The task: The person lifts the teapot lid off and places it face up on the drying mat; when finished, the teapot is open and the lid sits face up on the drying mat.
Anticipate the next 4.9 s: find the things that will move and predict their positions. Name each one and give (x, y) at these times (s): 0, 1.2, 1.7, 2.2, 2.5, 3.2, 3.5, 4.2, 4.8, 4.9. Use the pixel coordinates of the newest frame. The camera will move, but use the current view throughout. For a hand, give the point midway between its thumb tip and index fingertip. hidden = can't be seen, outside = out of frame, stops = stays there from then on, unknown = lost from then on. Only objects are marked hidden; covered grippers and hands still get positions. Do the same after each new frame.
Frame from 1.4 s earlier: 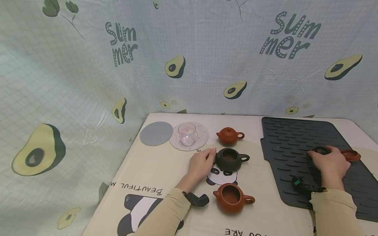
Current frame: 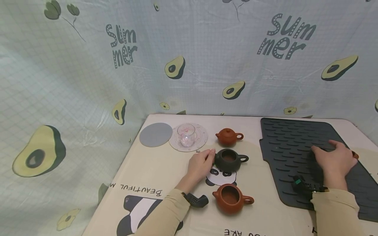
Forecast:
small red-brown clay teapot lid: (227, 132) (227, 132) (228, 134) (227, 134) (227, 135) (227, 135) (230, 133) (235, 134) (243, 138) (244, 138)
left hand: (210, 156) (211, 139) (214, 137) (214, 138) stops
right hand: (324, 144) (233, 133) (224, 132) (224, 131) (224, 132) (226, 130) (229, 128) (235, 130) (243, 131) (244, 131)

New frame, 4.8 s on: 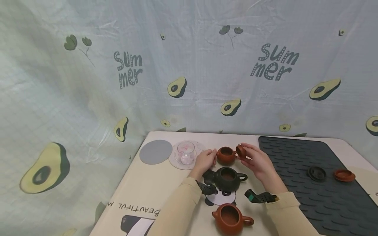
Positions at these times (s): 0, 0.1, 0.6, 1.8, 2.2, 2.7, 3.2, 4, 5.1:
small red-brown clay teapot lid: (240, 151) (241, 151) (242, 152) (249, 149) (252, 149) (256, 148) (259, 149) (266, 149) (278, 151)
right hand: (241, 145) (241, 145) (242, 147) (248, 144) (251, 143) (256, 142) (256, 144) (256, 149) (271, 149)

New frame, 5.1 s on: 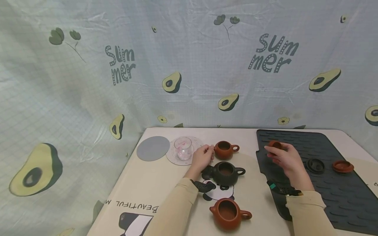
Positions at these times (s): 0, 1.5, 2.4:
small red-brown clay teapot lid: (276, 146) (287, 155) (276, 143)
right hand: (269, 144) (282, 156) (265, 134)

